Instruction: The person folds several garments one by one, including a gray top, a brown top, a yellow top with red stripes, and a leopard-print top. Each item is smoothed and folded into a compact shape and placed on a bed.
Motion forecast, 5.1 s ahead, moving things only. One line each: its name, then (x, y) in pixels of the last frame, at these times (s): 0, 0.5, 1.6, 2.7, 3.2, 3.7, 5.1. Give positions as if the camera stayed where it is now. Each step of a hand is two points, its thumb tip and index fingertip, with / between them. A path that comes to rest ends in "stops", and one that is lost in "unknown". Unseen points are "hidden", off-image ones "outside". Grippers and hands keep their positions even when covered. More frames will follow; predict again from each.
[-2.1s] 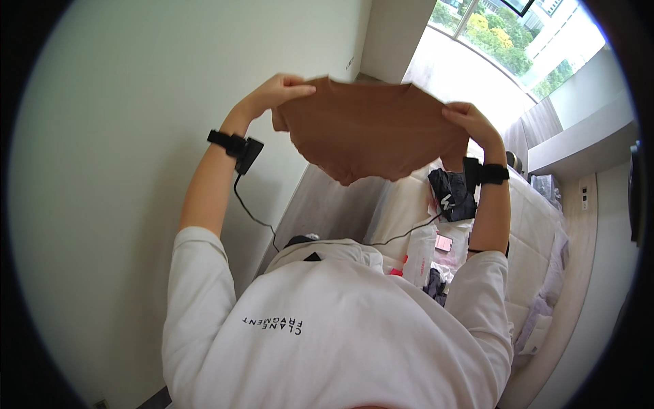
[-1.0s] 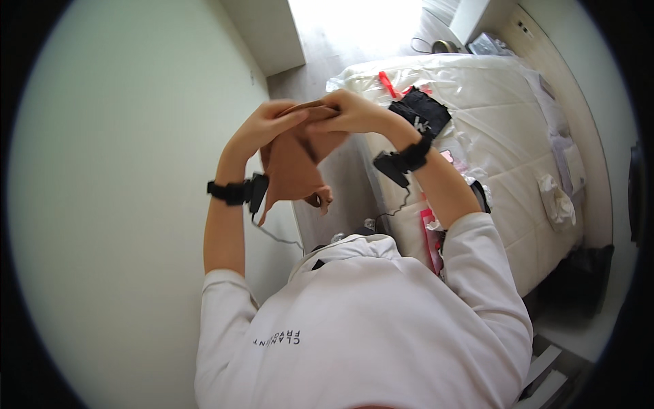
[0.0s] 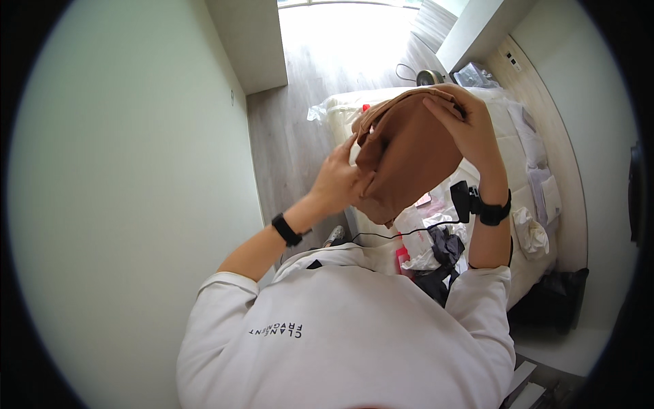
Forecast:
brown top: (409, 153) (424, 123) (283, 65) (310, 172) (317, 175) (336, 152) (323, 185)
left hand: (367, 173)/(367, 162) (354, 129)/(362, 118) (234, 64)/(234, 62) (294, 157)/(294, 177) (277, 186)/(300, 175) (298, 159)/(313, 156) (303, 177)/(294, 184)
right hand: (427, 101)/(427, 92) (452, 76)/(454, 67) (319, 91)/(317, 97) (332, 187)/(325, 193) (343, 219)/(336, 205) (364, 180)/(365, 175) (335, 209)/(334, 220)

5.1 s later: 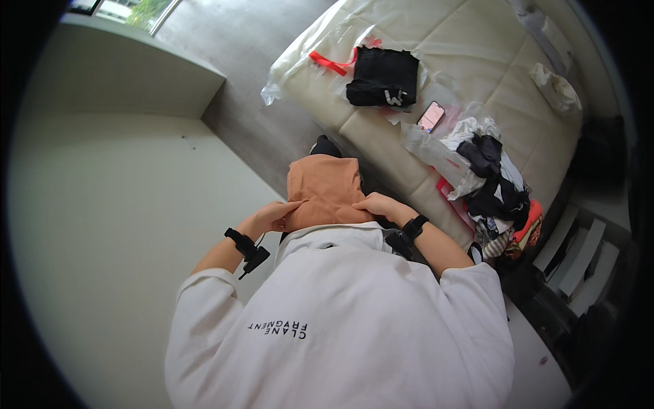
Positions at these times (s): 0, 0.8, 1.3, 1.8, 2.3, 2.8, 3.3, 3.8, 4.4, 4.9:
brown top: (325, 191) (395, 43) (353, 66) (298, 91) (300, 100) (300, 102) (303, 97) (329, 69) (387, 75) (390, 77)
black shirt with white lettering: (383, 78) (383, 78) (383, 78) (384, 78) (383, 83) (379, 65) (383, 66) (389, 48) stops
left hand: (301, 203)/(297, 214) (361, 44)/(366, 48) (313, 69)/(314, 69) (268, 103)/(272, 110) (267, 114)/(272, 119) (262, 119)/(270, 120) (264, 117)/(273, 119) (293, 88)/(303, 90) (359, 88)/(360, 87) (352, 100)/(347, 99)
right hand: (352, 206)/(358, 213) (422, 67)/(427, 70) (383, 85)/(392, 82) (392, 115)/(392, 112) (379, 116)/(376, 103) (384, 83)/(378, 77) (378, 90)/(388, 94) (382, 73)/(372, 82) (398, 98)/(403, 107) (404, 109)/(416, 108)

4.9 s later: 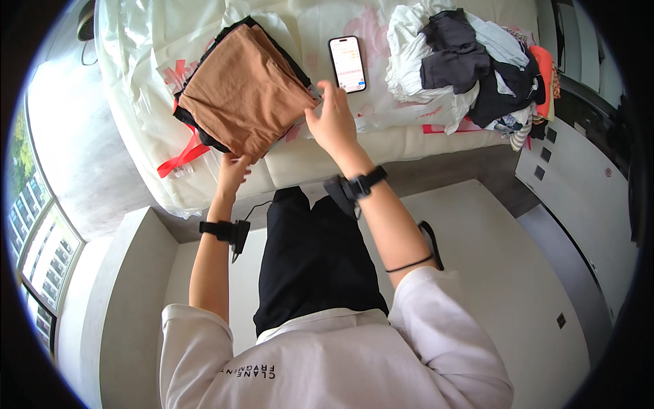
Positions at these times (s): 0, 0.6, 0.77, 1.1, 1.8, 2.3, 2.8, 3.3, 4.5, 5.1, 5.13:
yellow top with red stripes: hidden (551, 97) (551, 97) (551, 97) (551, 97) (550, 84) (596, 157) (600, 198) (591, 245) (597, 245) (598, 245)
left hand: (247, 157)/(241, 154) (311, 218)/(309, 218) (363, 221)/(360, 225) (399, 191)/(398, 178) (441, 194)/(438, 187) (471, 223)/(467, 217) (566, 166)/(557, 153) (590, 213)/(597, 194) (599, 259)/(601, 247) (603, 248)/(609, 237) (603, 246)/(611, 234)
right hand: (308, 111)/(320, 91) (479, 240)/(481, 233) (509, 245)/(511, 240) (513, 245)/(515, 239) (543, 140)/(545, 135) (540, 104)/(544, 95) (595, 184)/(600, 171) (590, 209)/(588, 186) (591, 237)/(593, 223) (598, 249)/(603, 239) (599, 250)/(604, 240)

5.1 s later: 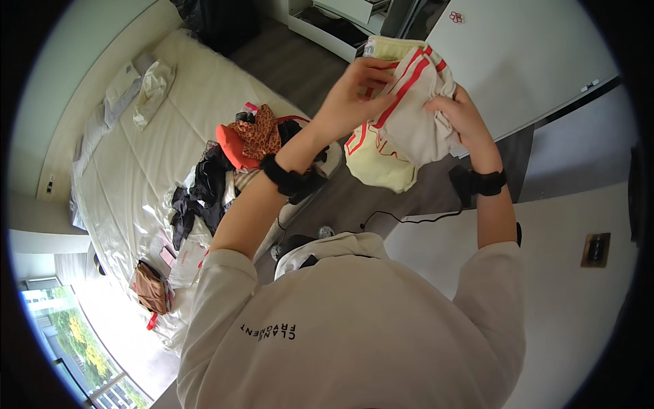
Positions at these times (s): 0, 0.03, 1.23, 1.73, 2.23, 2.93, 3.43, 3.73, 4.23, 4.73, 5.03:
yellow top with red stripes: (401, 118) (402, 114) (451, 129) (345, 203) (247, 218) (202, 301) (168, 258) (155, 271) (120, 292) (149, 287) (149, 287)
left hand: (394, 99)/(388, 70) (389, 101)/(378, 64) (296, 137)/(326, 132) (261, 207)/(269, 206) (200, 259)/(212, 248) (185, 338)/(175, 318) (172, 320)/(166, 316) (154, 335)/(152, 334) (167, 333)/(170, 331) (202, 363)/(205, 361) (192, 344)/(194, 341)
right hand: (429, 106)/(420, 83) (434, 103)/(423, 80) (607, 93)/(593, 74) (451, 180)/(446, 179) (283, 190)/(276, 174) (181, 305)/(168, 304) (135, 261)/(130, 261) (135, 277)/(127, 272) (105, 296)/(104, 302) (184, 297)/(185, 300) (201, 289)/(202, 289)

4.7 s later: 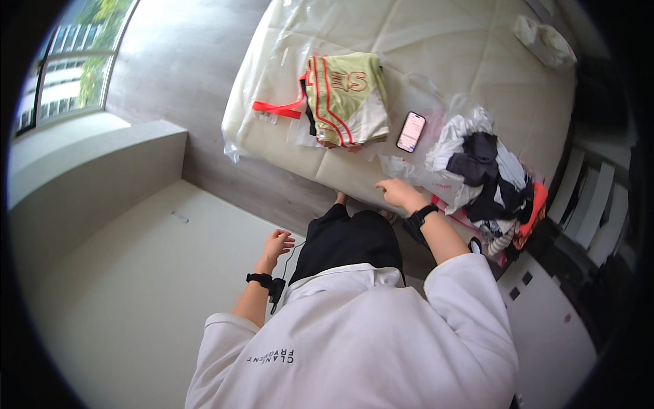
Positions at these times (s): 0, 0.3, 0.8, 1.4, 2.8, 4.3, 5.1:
orange leopard-print top: (527, 235) (527, 235) (527, 235) (527, 235) (547, 244) (508, 332) (519, 328)
left hand: (285, 234)/(289, 234) (305, 209)/(309, 207) (355, 231)/(353, 228) (483, 232)/(478, 227) (549, 255)/(548, 251) (494, 335)/(501, 320) (493, 351)/(489, 354)
right hand: (389, 193)/(377, 187) (419, 225)/(413, 219) (440, 295)/(438, 291) (449, 307)/(448, 300) (512, 276)/(507, 273) (542, 327)/(544, 320) (575, 286)/(572, 288)

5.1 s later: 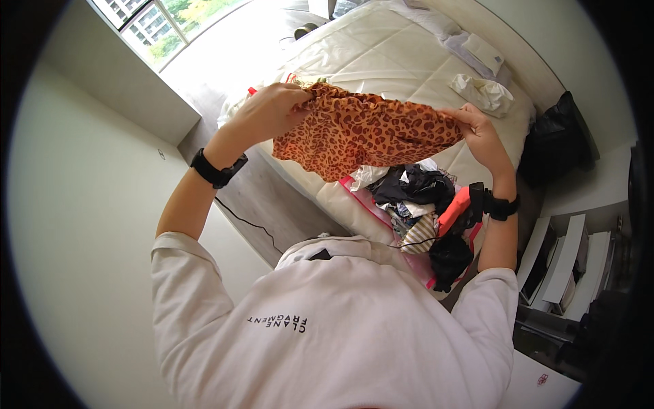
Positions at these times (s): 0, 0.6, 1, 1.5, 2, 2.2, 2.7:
orange leopard-print top: (360, 130) (347, 152) (330, 161) (205, 183) (229, 148) (253, 126) (267, 71)
left hand: (311, 115)/(302, 107) (278, 127)/(280, 121) (268, 129)/(284, 119) (216, 119)/(227, 125) (244, 151)/(270, 131) (236, 157)/(255, 119) (247, 70)/(260, 61)
right hand: (455, 123)/(448, 120) (441, 137)/(431, 138) (414, 158)/(415, 126) (253, 218)/(249, 209) (243, 148)/(251, 117) (270, 142)/(264, 125) (281, 67)/(282, 58)

